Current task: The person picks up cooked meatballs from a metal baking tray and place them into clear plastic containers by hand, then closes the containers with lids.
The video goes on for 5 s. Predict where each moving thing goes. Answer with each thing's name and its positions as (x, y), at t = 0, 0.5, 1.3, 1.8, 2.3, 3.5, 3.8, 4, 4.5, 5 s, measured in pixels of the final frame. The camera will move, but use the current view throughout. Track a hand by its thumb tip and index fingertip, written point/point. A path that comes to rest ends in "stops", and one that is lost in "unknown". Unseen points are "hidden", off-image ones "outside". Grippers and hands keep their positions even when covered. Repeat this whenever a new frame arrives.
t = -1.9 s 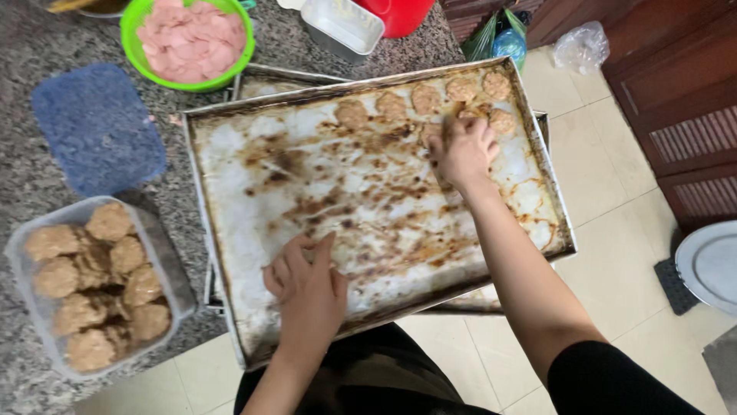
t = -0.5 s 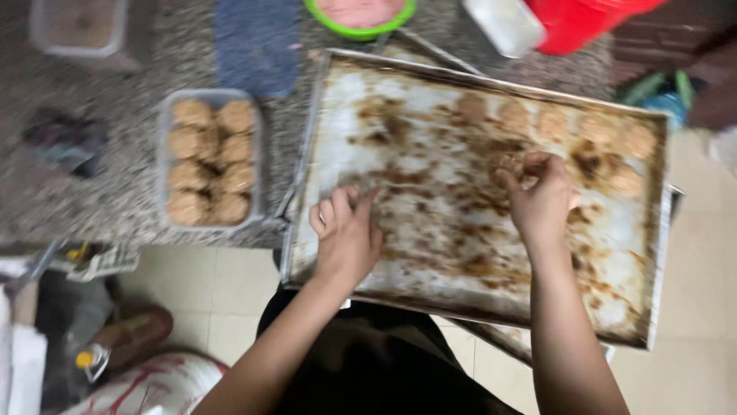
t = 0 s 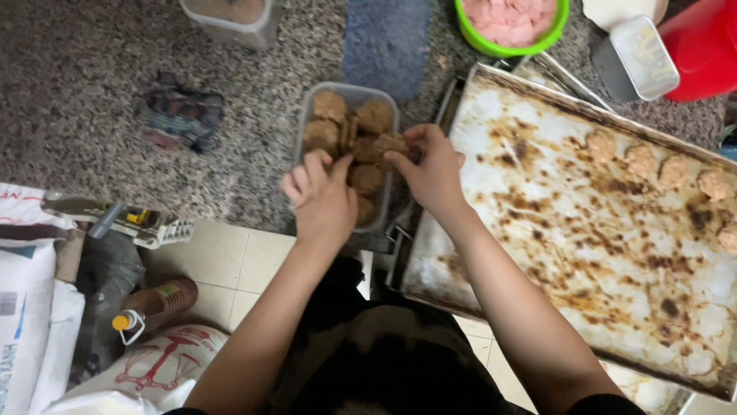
flat brown meatball: (390, 146) (371, 149) (375, 146) (372, 132) stops
flat brown meatball: (600, 146) (600, 146) (600, 146) (600, 146) (589, 137) (615, 159) (506, 164) (370, 172) (355, 174) (364, 158)
flat brown meatball: (640, 161) (640, 161) (640, 161) (640, 161) hidden (630, 163) (515, 168) (369, 173) (343, 168) hidden
left hand: (347, 190)/(345, 157) (354, 182)/(349, 156) (365, 182)/(355, 157) (451, 209)/(458, 172) (520, 261)/(520, 221) (470, 253)/(467, 211) (365, 218)/(357, 184) (332, 206)/(328, 172) (337, 197)/(347, 168) (350, 206)/(336, 188)
right hand: (390, 155)/(412, 137) (379, 153)/(390, 136) (385, 163)/(374, 137) (532, 183)/(533, 175) (577, 142)/(612, 133) (606, 165)/(634, 159) (517, 167)/(530, 160) (384, 184)/(397, 164) (367, 184)/(366, 167) (397, 182)/(388, 167)

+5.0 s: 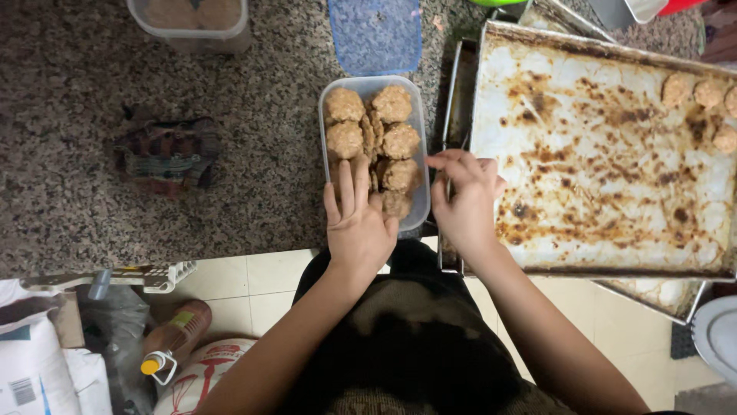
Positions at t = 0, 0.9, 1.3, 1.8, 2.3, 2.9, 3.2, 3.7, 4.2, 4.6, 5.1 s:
flat brown meatball: (709, 93) (709, 93) (709, 93) (709, 93) (709, 93) (683, 90) (676, 97) (673, 110) (405, 194) (387, 203) (394, 202)
flat brown meatball: (726, 138) (726, 138) (726, 138) (726, 138) (702, 129) (681, 91) (674, 97) (671, 109) (406, 192) (388, 201) (395, 200)
left hand: (393, 214)/(372, 198) (377, 204)/(350, 191) (382, 206)/(361, 202) (512, 213)/(506, 184) (571, 213)/(569, 176) (578, 214)/(573, 171) (570, 211)/(566, 170) (471, 214)/(456, 178) (363, 236)/(346, 212) (379, 232)/(372, 202) (382, 222)/(377, 197)
right hand: (439, 180)/(426, 167) (476, 189)/(468, 178) (479, 194)/(471, 183) (607, 162)/(611, 150) (685, 131)/(703, 123) (670, 92)/(680, 86) (664, 99)/(676, 87) (656, 112)/(671, 112) (405, 190)/(413, 159) (394, 198)/(390, 180) (401, 197)/(397, 191)

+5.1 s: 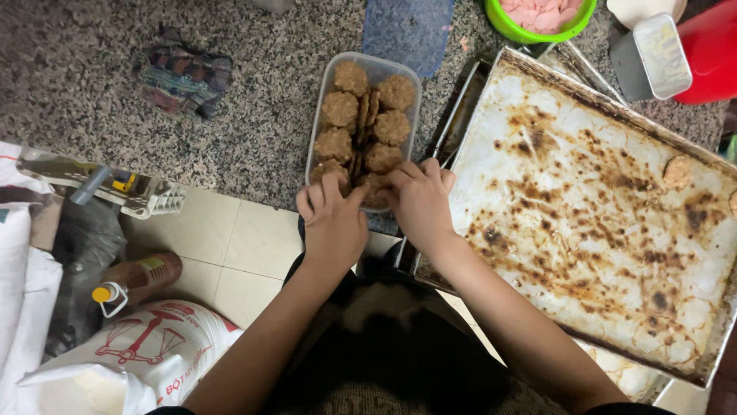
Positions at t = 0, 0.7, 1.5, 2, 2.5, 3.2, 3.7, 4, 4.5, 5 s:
flat brown meatball: (678, 173) (678, 173) (671, 160) (716, 184) (721, 188) (609, 299) outside outside (351, 354) (340, 179)
flat brown meatball: (377, 191) (399, 179) (399, 179) (399, 179) (399, 179) hidden hidden hidden hidden hidden
flat brown meatball: outside outside outside outside (725, 192) (613, 304) outside outside (349, 359) (340, 183)
flat brown meatball: (378, 190) (399, 179) (399, 179) (399, 179) (399, 179) hidden hidden hidden hidden hidden
left hand: (362, 210)/(363, 184) (514, 239)/(532, 214) (576, 252)/(593, 225) (566, 257)/(582, 227) (565, 260)/(582, 231) (524, 311)/(550, 295) outside (380, 408)/(412, 408) (288, 237)/(310, 207) (255, 165)/(272, 138)
right hand: (387, 193)/(385, 186) (590, 220)/(594, 211) (653, 166)/(674, 162) (708, 184)/(721, 187) (712, 188)/(735, 182) (593, 296)/(617, 297) outside outside (344, 360)/(358, 367) (327, 181)/(350, 183)

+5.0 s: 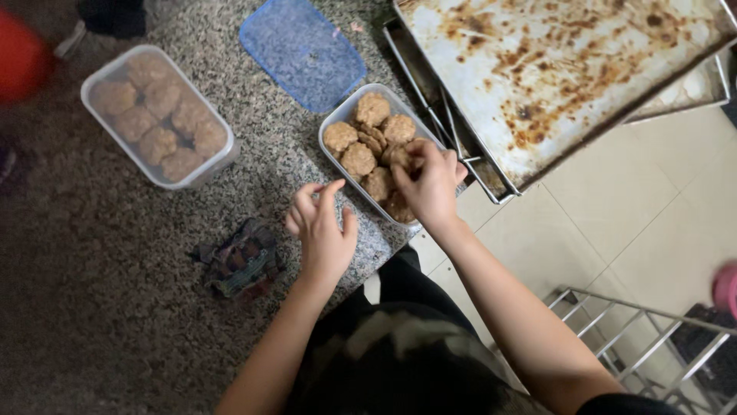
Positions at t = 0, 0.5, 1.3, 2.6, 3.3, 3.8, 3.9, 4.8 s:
flat brown meatball: (401, 158) (432, 179) (443, 175) (427, 178) (424, 186) stops
flat brown meatball: (403, 160) (416, 150) stops
left hand: (349, 210)/(339, 183) (374, 193)/(366, 176) (400, 195)/(399, 189) (402, 215)/(408, 201) (399, 224)/(404, 212) (412, 219)/(414, 204) (412, 217)/(411, 205) (386, 224)/(381, 192)
right hand: (395, 168)/(410, 152) (443, 161)/(443, 152) (454, 186)/(458, 172) (432, 193)/(441, 174) (431, 199)/(437, 186) (432, 198)/(440, 196) (430, 201)/(438, 197) (434, 170)/(434, 161)

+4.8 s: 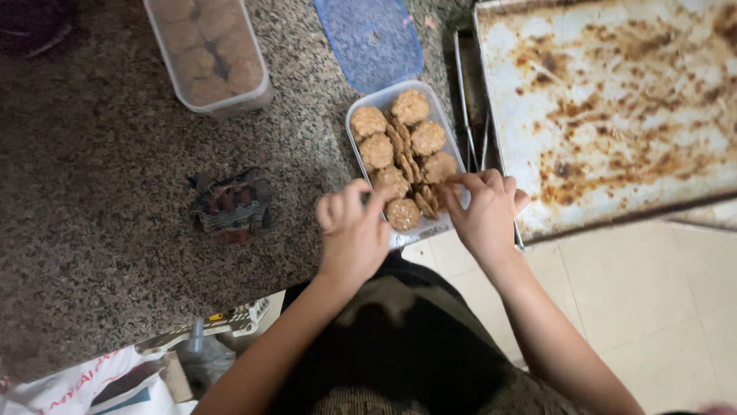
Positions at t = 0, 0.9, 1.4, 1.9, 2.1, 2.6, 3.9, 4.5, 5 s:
flat brown meatball: (427, 202) (438, 203) (450, 192) (416, 192) stops
dark patterned cloth: (231, 204) (231, 204) (231, 204) (231, 204) (231, 204) (266, 195) (278, 195) (233, 175) (233, 163)
left hand: (380, 223)/(387, 191) (421, 220)/(435, 195) (427, 219)/(433, 203) (407, 209)/(420, 173) (298, 185)/(276, 147) (262, 208)/(253, 194) (276, 176)/(301, 184) (246, 167)/(252, 175) (202, 136)/(221, 141)
right hand: (447, 190)/(450, 182) (451, 200)/(466, 184) (463, 195)/(473, 184) (447, 194)/(453, 181) (411, 188)/(419, 171) (338, 202)/(341, 186) (268, 242)/(285, 195) (220, 216)/(222, 196) (347, 92)/(354, 69)

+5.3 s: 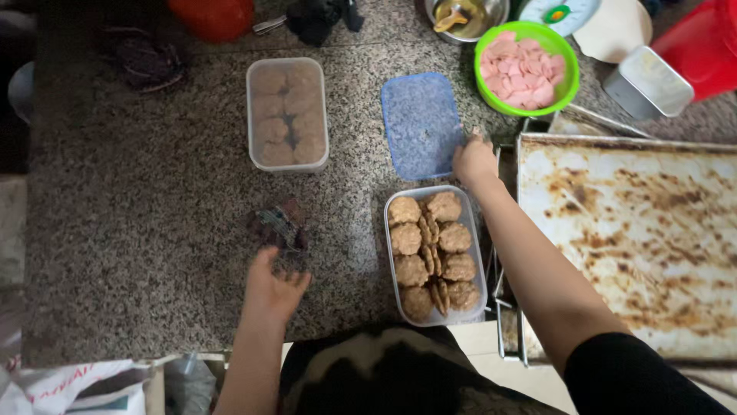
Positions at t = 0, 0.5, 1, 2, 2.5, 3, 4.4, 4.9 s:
blue plastic lid: (423, 126) (425, 114) (386, 137) (452, 344) (448, 257) (449, 250) (439, 244) (441, 244)
left hand: (273, 248)/(278, 253) (307, 261)/(306, 257) (328, 213)/(329, 199) (419, 311)/(410, 282) (406, 246)/(390, 220) (403, 240)/(390, 214) (407, 259)/(389, 234) (414, 265)/(394, 241)
right hand: (458, 147)/(475, 140) (464, 128)/(462, 142) (412, 195)/(411, 201) (497, 320)/(514, 299) (493, 226)/(493, 203) (485, 214)/(480, 200) (487, 249)/(483, 215) (489, 255)/(489, 229)

